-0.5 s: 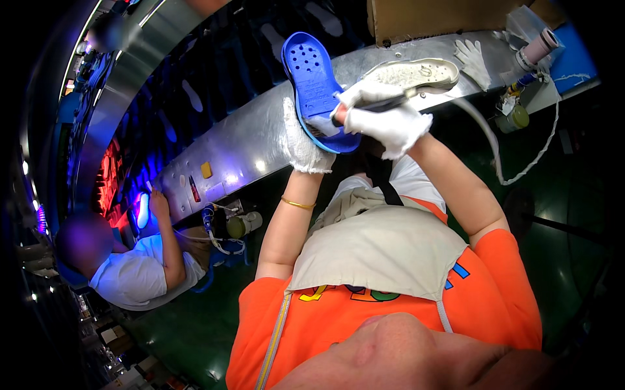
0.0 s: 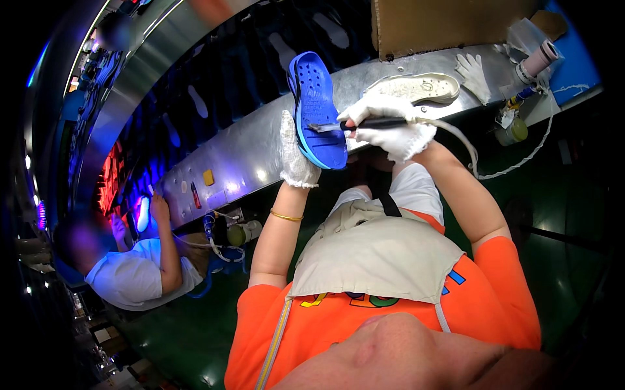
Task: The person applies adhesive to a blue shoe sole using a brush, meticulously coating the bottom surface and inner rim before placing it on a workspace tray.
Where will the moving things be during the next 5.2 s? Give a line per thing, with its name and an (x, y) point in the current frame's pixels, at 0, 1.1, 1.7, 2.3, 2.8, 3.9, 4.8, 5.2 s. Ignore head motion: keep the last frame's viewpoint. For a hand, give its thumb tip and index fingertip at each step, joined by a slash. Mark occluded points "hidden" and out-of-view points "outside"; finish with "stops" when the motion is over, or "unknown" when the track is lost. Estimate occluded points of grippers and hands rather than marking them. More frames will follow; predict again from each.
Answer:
blue shoe sole: hidden hidden (127, 57) (257, 127) (336, 153) (332, 152) (293, 112) (310, 112)
black-handled glue brush with hose: (369, 124) (408, 93) (398, 109) (390, 113) (352, 146) (387, 173) (360, 149) (353, 147)
left hand: (281, 115)/(318, 101) (134, 30)/(117, 31) (129, 77)/(123, 76) (207, 139)/(260, 90) (289, 138)/(330, 118) (288, 151)/(347, 138) (245, 130)/(312, 92) (277, 92)/(323, 97)
right hand: (354, 133)/(351, 126) (392, 100)/(394, 89) (380, 116)/(378, 98) (375, 118)/(372, 94) (341, 150)/(336, 132) (369, 179)/(372, 174) (351, 164)/(345, 155) (345, 163)/(339, 153)

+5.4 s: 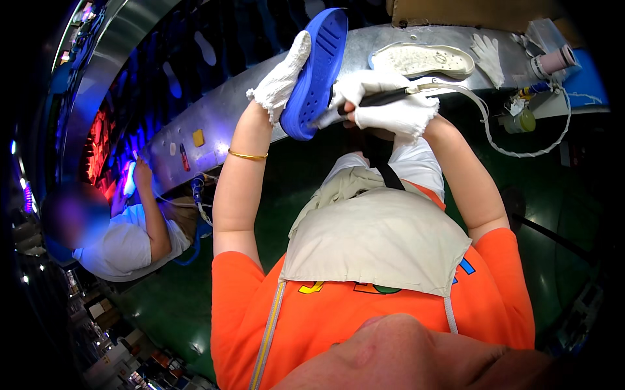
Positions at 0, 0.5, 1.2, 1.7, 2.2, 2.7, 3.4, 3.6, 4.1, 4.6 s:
blue shoe sole: (315, 74) (307, 69) (332, 93) (330, 92) (304, 80) (307, 58) (306, 50) (303, 50) (304, 45) (334, 50)
black-handled glue brush with hose: (369, 101) (370, 87) (388, 74) (368, 96) (371, 106) (377, 105) (374, 100) (374, 112) (370, 119) (370, 108)
left hand: (302, 34)/(331, 60) (290, 29)/(323, 50) (304, 85)/(333, 70) (286, 77)/(328, 63) (259, 78)/(304, 58) (265, 78)/(313, 56) (262, 62)/(312, 43) (257, 63)/(309, 42) (257, 51)/(315, 33) (291, 37)/(331, 41)
right hand: (354, 120)/(352, 111) (360, 101)/(353, 93) (366, 82)/(368, 66) (358, 100)/(353, 87) (351, 117)/(347, 109) (355, 112)/(353, 104) (356, 111)/(353, 105) (354, 122)/(353, 116) (355, 124)/(353, 121) (357, 121)/(355, 109)

